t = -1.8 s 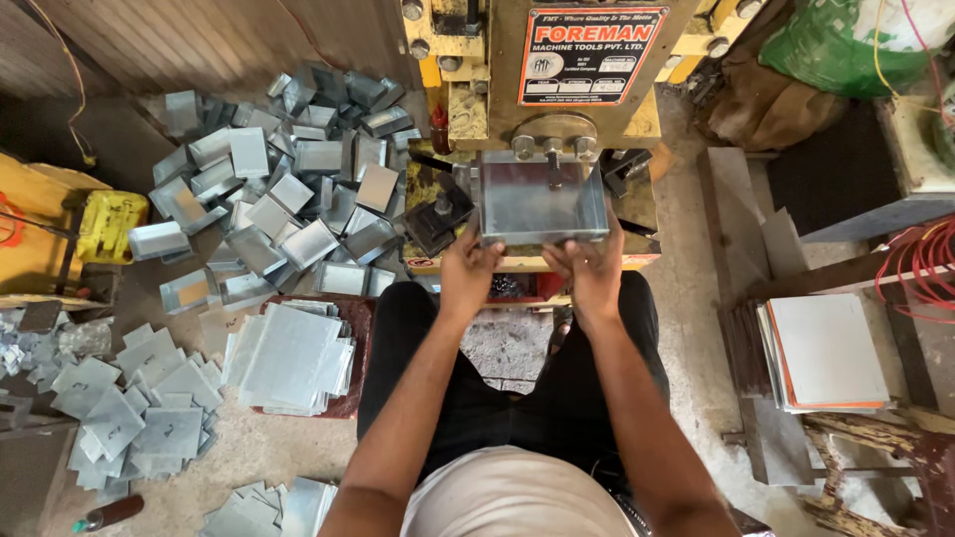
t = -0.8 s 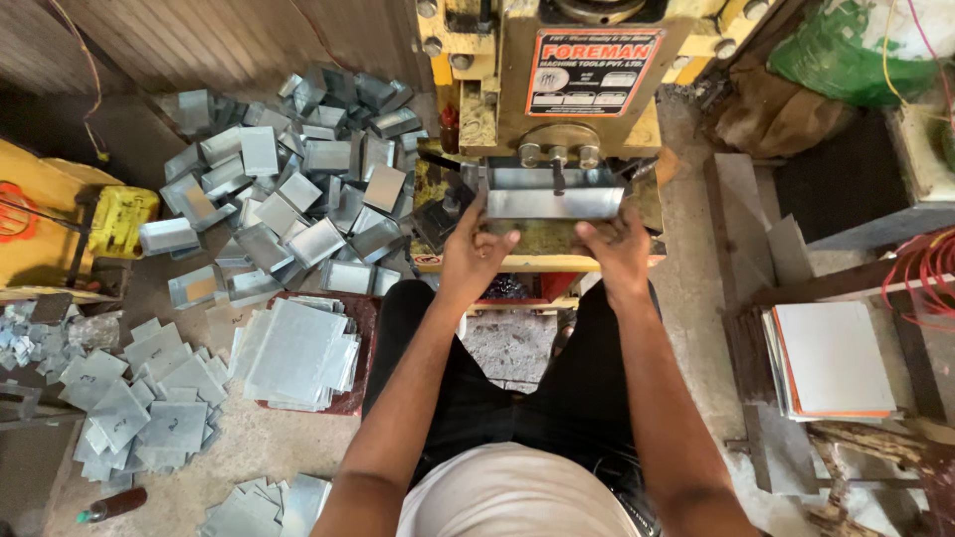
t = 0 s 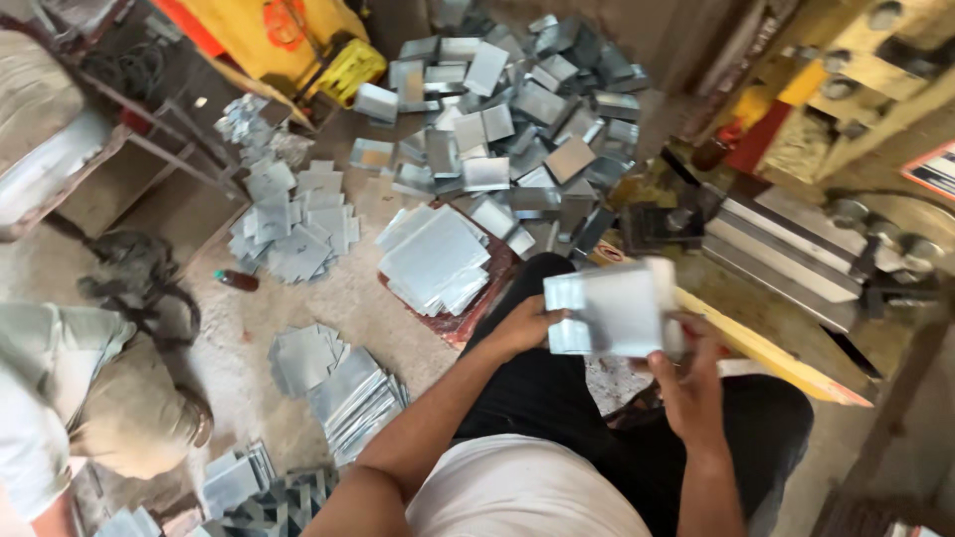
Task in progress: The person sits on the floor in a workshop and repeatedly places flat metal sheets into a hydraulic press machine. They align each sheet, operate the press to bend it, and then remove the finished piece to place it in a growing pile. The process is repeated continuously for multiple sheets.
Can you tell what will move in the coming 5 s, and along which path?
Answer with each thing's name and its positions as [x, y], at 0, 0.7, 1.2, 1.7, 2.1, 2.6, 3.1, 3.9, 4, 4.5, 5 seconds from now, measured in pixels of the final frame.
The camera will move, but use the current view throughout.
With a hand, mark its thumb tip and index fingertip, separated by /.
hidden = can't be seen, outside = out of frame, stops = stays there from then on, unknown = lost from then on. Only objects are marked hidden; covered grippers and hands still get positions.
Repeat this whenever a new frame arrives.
folded metal tray: [612, 310] [497, 64] stops
notched metal sheet: [436, 258] [433, 261] [439, 258] [511, 261] [616, 295] [584, 316] [544, 310] [721, 327] [737, 327] [750, 323] [754, 321]
left hand: [566, 311]/[570, 316] [431, 284]/[394, 283] [414, 265]/[402, 267] [461, 266]/[467, 260] [558, 278]/[567, 274] [575, 284]/[595, 291] [552, 294]/[594, 300] [641, 324]/[649, 316] [659, 328]/[667, 320] [666, 345]/[676, 322] [675, 342]/[689, 314]
right hand: [655, 352]/[674, 317] [631, 349]/[611, 342] [604, 357]/[593, 346] [610, 356]/[610, 324] [652, 363]/[652, 344] [590, 424]/[587, 366] [609, 388]/[587, 396] [759, 416]/[739, 397] [772, 413]/[757, 391] [789, 419]/[770, 410] [802, 417]/[784, 399]

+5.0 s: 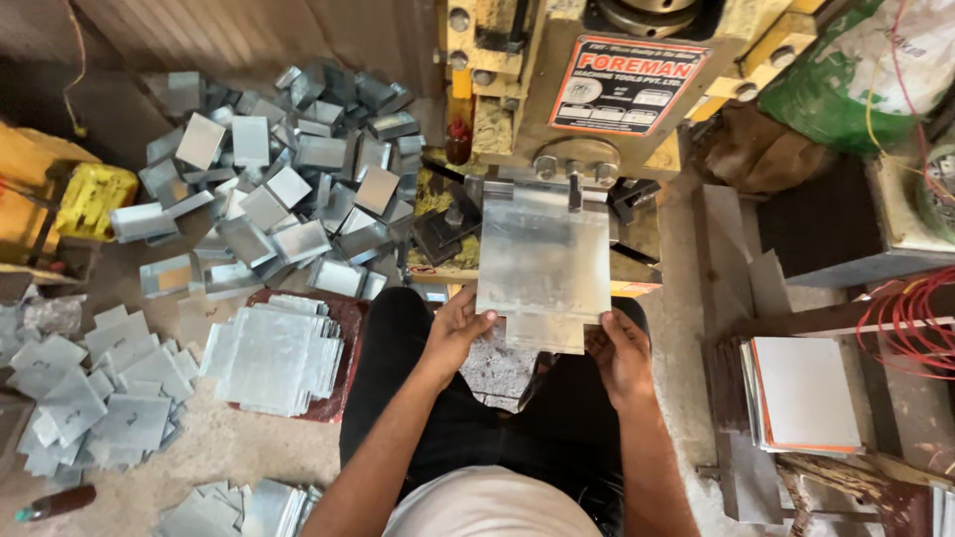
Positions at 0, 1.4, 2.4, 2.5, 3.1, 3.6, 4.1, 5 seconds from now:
notched metal sheet: [543, 263] [549, 253] [591, 242] [571, 249] [535, 240] [545, 246] [540, 246] [561, 236]
left hand: [494, 315]/[495, 284] [494, 293]/[500, 276] [494, 283]/[522, 266] [501, 299]/[527, 267] [468, 279]/[474, 271] [481, 284]/[491, 266] [460, 271]/[490, 287] [489, 276]/[501, 271]
right hand: [609, 316]/[593, 309] [615, 299]/[616, 272] [628, 273]/[619, 252] [575, 327]/[558, 318] [595, 291]/[582, 291] [622, 290]/[591, 291] [630, 288]/[592, 285] [569, 292]/[547, 292]

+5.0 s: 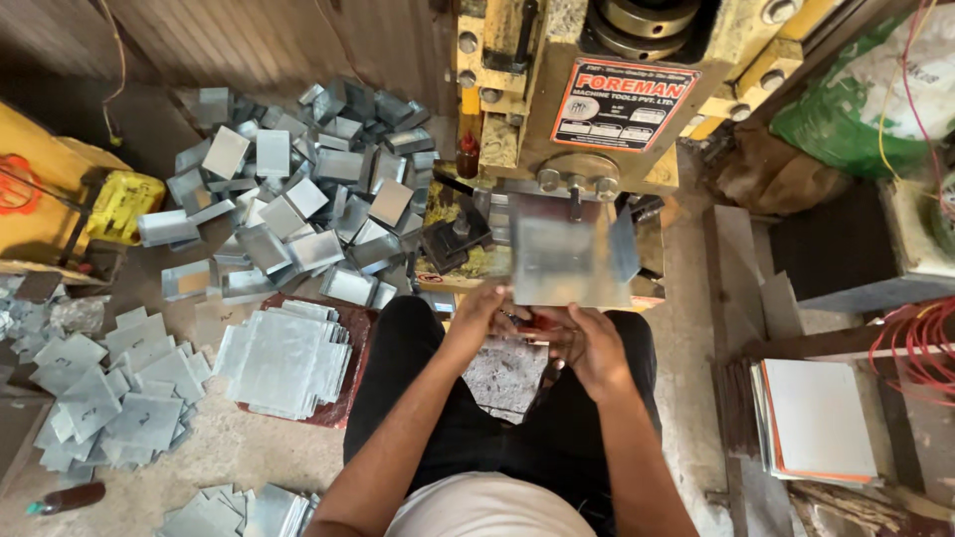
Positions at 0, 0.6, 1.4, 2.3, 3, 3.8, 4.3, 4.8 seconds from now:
notched metal sheet: [570, 254] [547, 256] [549, 252] [565, 307] [554, 239] [555, 243] [553, 246] [564, 224]
left hand: [498, 290]/[510, 286] [487, 301]/[493, 305] [498, 324]/[500, 346] [517, 312]/[526, 321] [510, 280]/[491, 242] [506, 280]/[494, 244] [502, 284]/[489, 246] [506, 265]/[483, 218]
right hand: [576, 308]/[554, 307] [545, 312]/[536, 318] [543, 304]/[541, 306] [662, 313]/[608, 298] [571, 288]/[610, 255] [577, 287]/[613, 252] [575, 290]/[607, 257] [584, 269]/[624, 236]

